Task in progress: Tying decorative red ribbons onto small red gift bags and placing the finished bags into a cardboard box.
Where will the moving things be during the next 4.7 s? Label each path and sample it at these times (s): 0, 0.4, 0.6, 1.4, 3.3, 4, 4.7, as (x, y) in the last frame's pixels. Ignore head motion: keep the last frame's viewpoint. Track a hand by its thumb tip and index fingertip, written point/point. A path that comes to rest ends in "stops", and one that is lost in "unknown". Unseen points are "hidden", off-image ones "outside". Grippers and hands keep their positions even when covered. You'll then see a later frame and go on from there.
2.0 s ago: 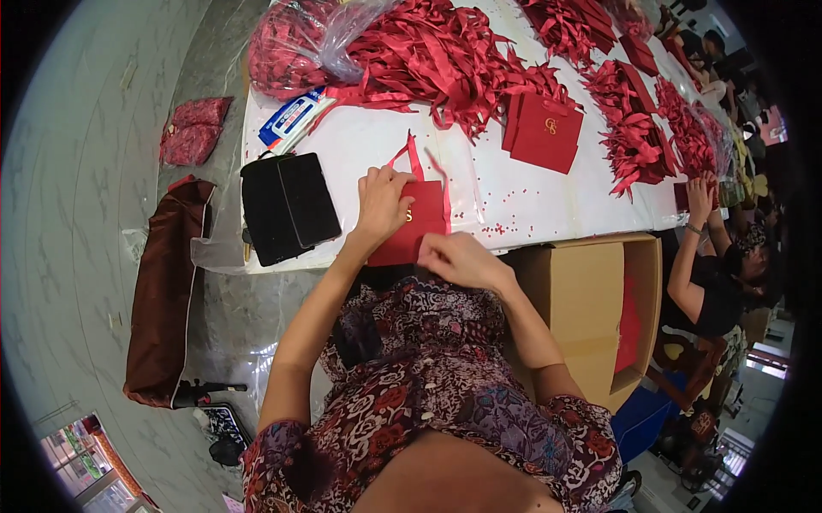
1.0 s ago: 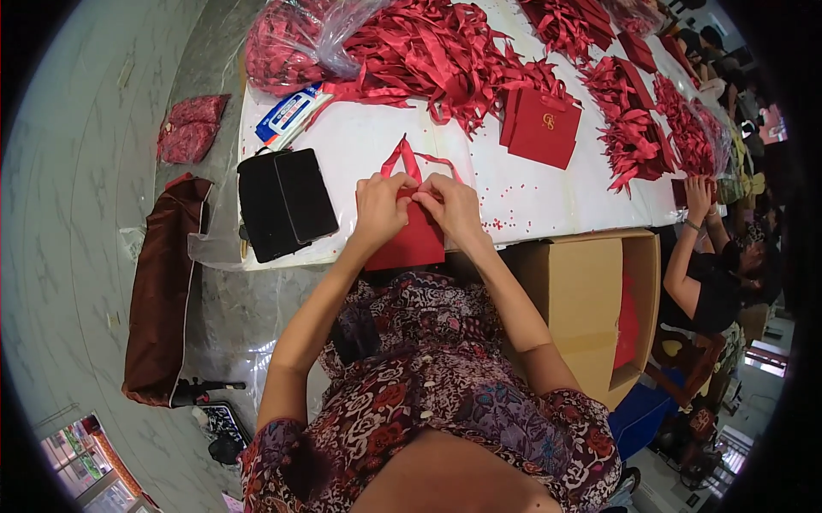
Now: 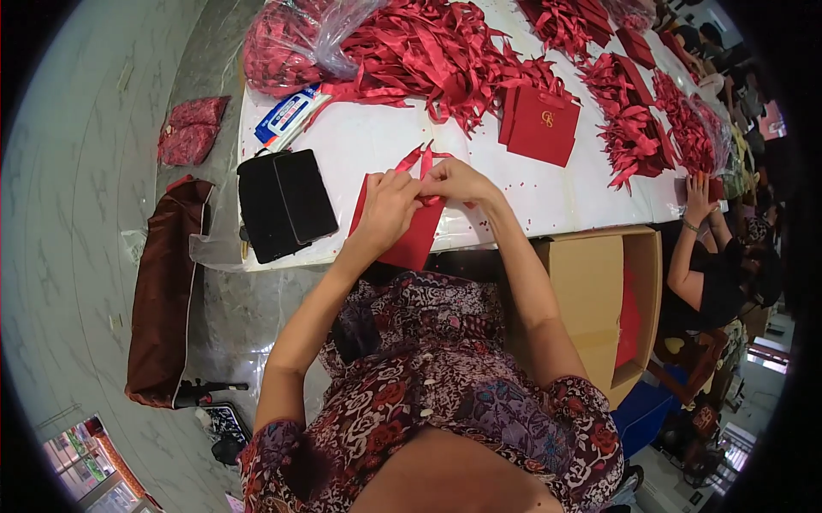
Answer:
red gift bag with gold logo: (397, 224) (397, 228) (397, 234) (409, 227) (423, 220) (423, 230) (423, 231)
red satin ribbon: (428, 173) (418, 183) (448, 200) (417, 162) (425, 192) (428, 221) (422, 222)
left hand: (415, 203)/(421, 195) (409, 201)/(403, 190) (405, 204)/(398, 194) (386, 210)/(379, 187) (393, 199)/(385, 196) (401, 203)/(401, 195) (400, 200)/(394, 197)
right hand: (416, 193)/(423, 200) (416, 162)/(423, 165) (436, 144)/(438, 144) (427, 179)/(427, 172) (401, 206)/(408, 192) (406, 189)/(409, 193) (403, 160)/(410, 166)

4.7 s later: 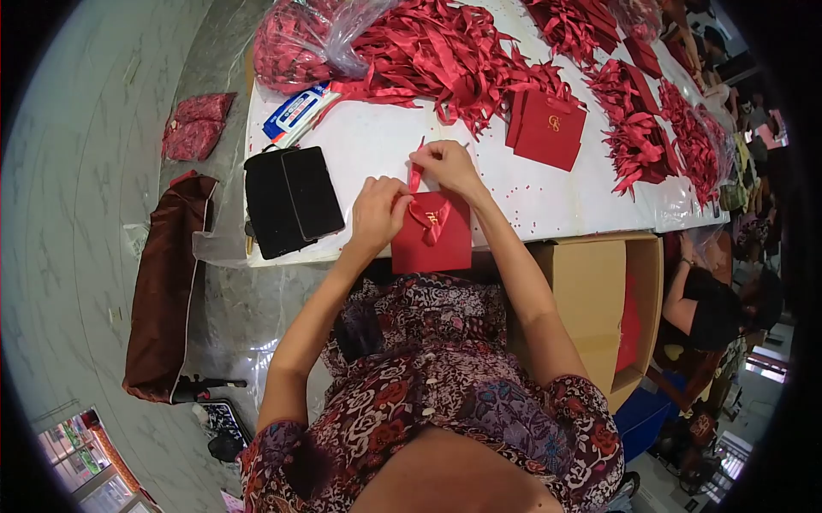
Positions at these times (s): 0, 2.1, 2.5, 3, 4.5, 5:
red gift bag with gold logo: (432, 232) (428, 231) (428, 231) (432, 202) (552, 129) (552, 129)
red satin ribbon: (430, 223) (426, 229) (426, 235) (436, 203) hidden hidden
left hand: (410, 200)/(404, 196) (412, 178)/(409, 173) (421, 188)/(416, 185) (420, 215)/(413, 182) (481, 224)/(486, 215) (559, 286)/(568, 282)
right hand: (414, 160)/(420, 167) (422, 173)/(418, 171) (426, 175)/(421, 175) (457, 144)/(453, 146) (574, 180)/(584, 172) (620, 341)/(620, 341)

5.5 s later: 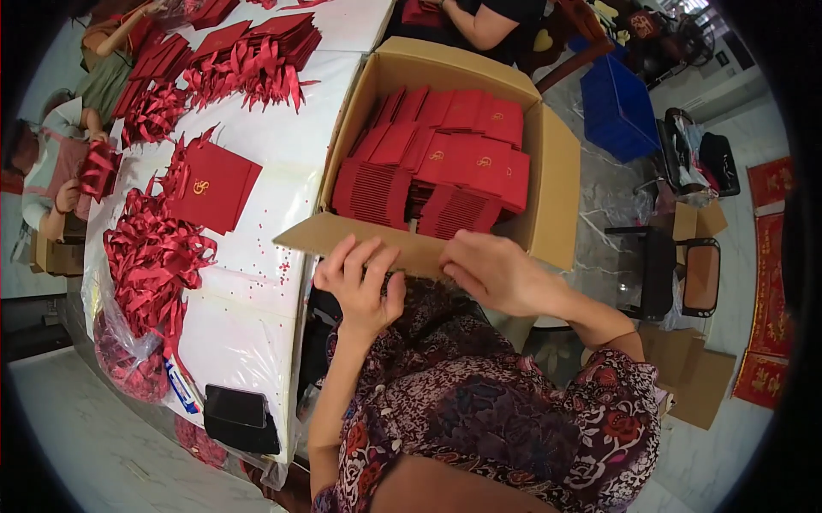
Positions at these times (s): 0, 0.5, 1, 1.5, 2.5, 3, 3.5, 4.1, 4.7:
large cardboard box: (443, 167) (433, 195) stops
stack of flat red gift bags: (375, 190) (375, 190) (375, 190) (375, 190) (370, 195) (365, 195) (367, 194) (372, 190) (389, 180)
left hand: (397, 271)/(392, 251) (394, 315)/(386, 297) (391, 330)/(386, 312) (389, 332)/(384, 315) (388, 340)/(382, 321) (386, 340)/(381, 322) (385, 338)/(381, 320) (386, 334)/(382, 316) (388, 331)/(384, 312)
right hand: (455, 265)/(456, 261) (396, 204)/(396, 171) (400, 228)/(389, 174) (388, 219)/(383, 170) (379, 220)/(380, 184) (377, 234)/(375, 174) (373, 224)/(366, 170) (379, 208)/(377, 175) (394, 178)/(391, 140)

